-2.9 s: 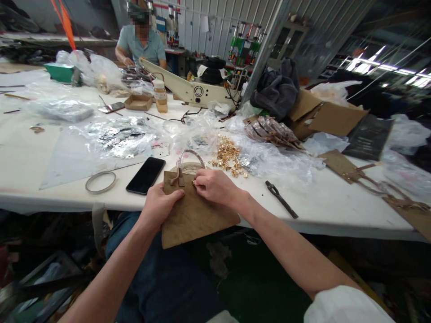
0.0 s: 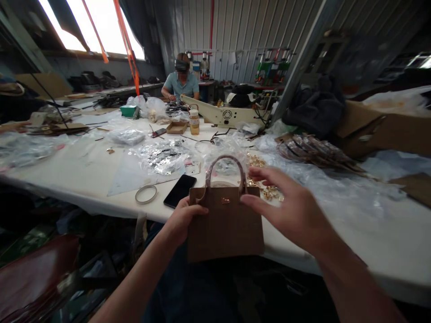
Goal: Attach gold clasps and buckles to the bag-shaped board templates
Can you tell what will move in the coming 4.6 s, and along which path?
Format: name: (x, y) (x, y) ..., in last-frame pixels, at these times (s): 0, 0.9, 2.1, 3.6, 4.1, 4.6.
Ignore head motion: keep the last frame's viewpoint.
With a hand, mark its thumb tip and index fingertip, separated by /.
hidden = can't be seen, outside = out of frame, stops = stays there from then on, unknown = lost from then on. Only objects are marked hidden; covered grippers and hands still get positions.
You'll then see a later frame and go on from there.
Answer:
brown bag panel with handle: (225, 223) (227, 231) (227, 243) (220, 245) (218, 250) (221, 249)
left hand: (208, 212)/(207, 202) (221, 203)/(211, 186) (221, 204)/(212, 196) (203, 211)/(200, 212) (202, 214)/(194, 219) (193, 212)/(203, 213)
right hand: (240, 194)/(249, 175) (233, 207)/(240, 198) (227, 212)/(232, 201) (224, 225)/(223, 220) (217, 227)/(219, 219) (209, 218)/(209, 212)

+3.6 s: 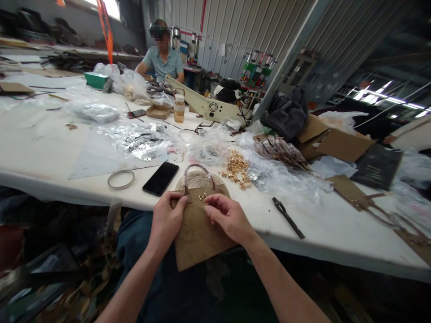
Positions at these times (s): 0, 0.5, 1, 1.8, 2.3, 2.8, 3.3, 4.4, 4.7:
brown bag panel with handle: (202, 226) (200, 230) (203, 229) (200, 234) (200, 238) (202, 231) (200, 227) (194, 228) (196, 228)
small gold buckle: hidden hidden hidden hidden hidden (249, 184) (243, 192) (247, 200) (249, 200)
left hand: (187, 196)/(184, 197) (187, 198)/(178, 203) (179, 196)/(187, 198) (179, 198)/(184, 212) (178, 201)/(183, 215) (181, 200)/(180, 206) (180, 196)/(177, 199) (175, 200)/(172, 201) (175, 200)/(173, 200)
right hand: (207, 208)/(206, 204) (201, 210)/(202, 204) (194, 201)/(193, 197) (186, 198)/(183, 204) (182, 203)/(181, 210) (254, 186)/(248, 186) (243, 194)/(246, 193) (249, 200)/(251, 200) (249, 201)/(251, 200)

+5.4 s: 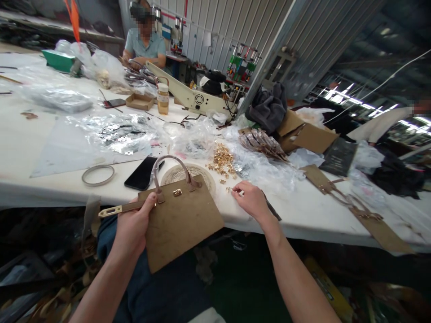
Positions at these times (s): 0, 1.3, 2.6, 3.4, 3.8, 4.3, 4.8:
small gold buckle: (230, 189) (224, 181) (206, 185) stops
left hand: (160, 192)/(155, 196) (162, 191)/(158, 194) (167, 194)/(165, 196) (169, 194)/(170, 195) stops
right hand: (237, 192)/(235, 193) (224, 180)/(225, 175) (208, 187)/(205, 184) (209, 186)/(206, 186) (209, 189)/(207, 190) (209, 189)/(206, 190) (209, 186)/(207, 185)

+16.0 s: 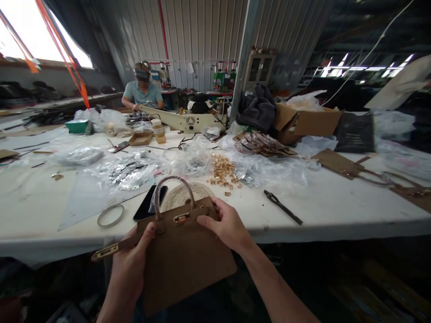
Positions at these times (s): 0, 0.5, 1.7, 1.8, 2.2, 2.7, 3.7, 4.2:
brown bag panel with handle: (187, 256) (182, 256) (212, 212) (216, 207) (172, 222) (165, 243) (169, 251) (167, 254)
left hand: (157, 224)/(155, 221) (156, 220)/(155, 222) (218, 279)/(184, 221) (227, 270)/(198, 217) (169, 257)/(172, 237) (124, 244)/(147, 238) (152, 244)/(158, 230) (148, 241)/(151, 241)

